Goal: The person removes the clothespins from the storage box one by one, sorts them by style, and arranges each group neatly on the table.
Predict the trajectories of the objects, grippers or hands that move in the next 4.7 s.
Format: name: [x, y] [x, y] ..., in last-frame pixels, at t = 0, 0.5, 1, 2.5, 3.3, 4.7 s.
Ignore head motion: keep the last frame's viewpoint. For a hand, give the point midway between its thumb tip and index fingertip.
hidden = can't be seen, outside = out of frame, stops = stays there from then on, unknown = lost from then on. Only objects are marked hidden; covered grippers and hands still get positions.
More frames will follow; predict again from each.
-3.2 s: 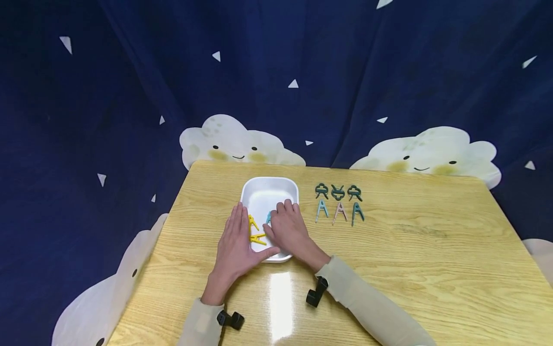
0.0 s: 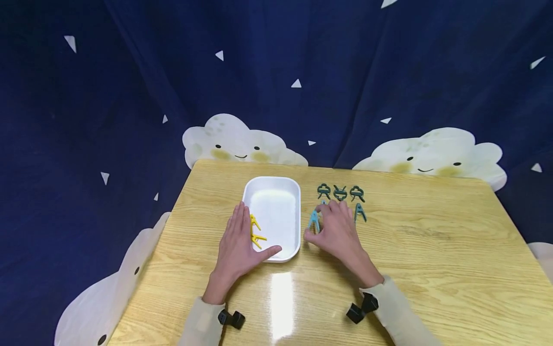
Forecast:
light blue clothespin: [314, 221] [324, 227] stops
right hand: [315, 222] [324, 228] [325, 230] [313, 218] [265, 240] [256, 245]

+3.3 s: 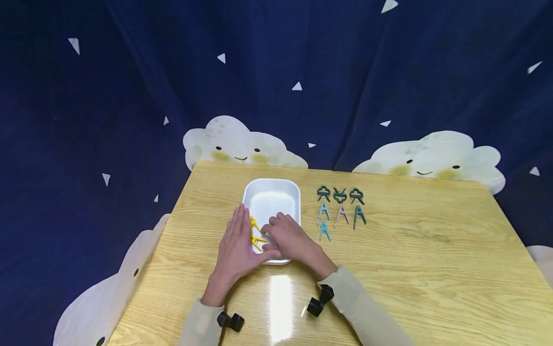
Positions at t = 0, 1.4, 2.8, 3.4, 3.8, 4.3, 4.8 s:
yellow clothespin: [257, 242] [260, 242] [262, 241] [262, 240] [263, 238] [277, 228] [303, 230]
right hand: [265, 241] [256, 247] [267, 238] [267, 237] [265, 242] [277, 230] [302, 232]

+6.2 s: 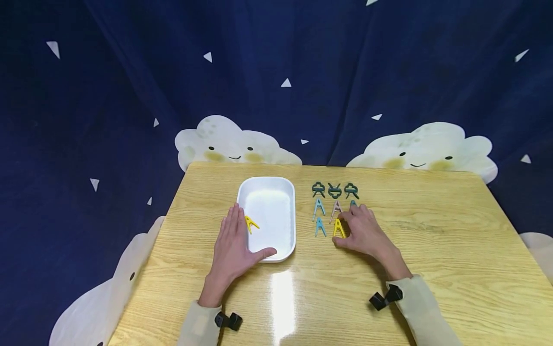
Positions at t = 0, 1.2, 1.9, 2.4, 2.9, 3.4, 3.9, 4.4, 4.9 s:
right hand: [339, 229] [334, 231] [294, 227] [262, 226] [255, 229] [255, 231] [256, 234] stops

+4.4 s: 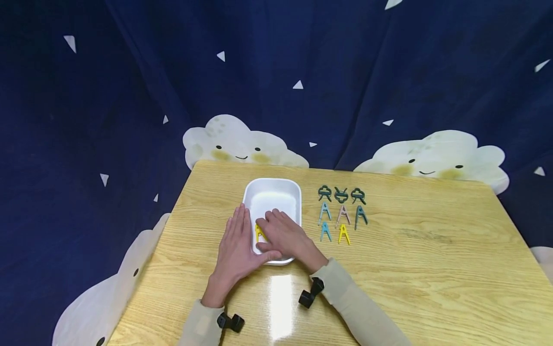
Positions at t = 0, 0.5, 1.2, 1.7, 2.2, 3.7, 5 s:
yellow clothespin: [260, 233] [261, 233] [261, 231] [272, 225] [289, 222] [357, 232] [364, 235]
right hand: [262, 237] [262, 237] [262, 233] [272, 226] [290, 224] [356, 231] [363, 233]

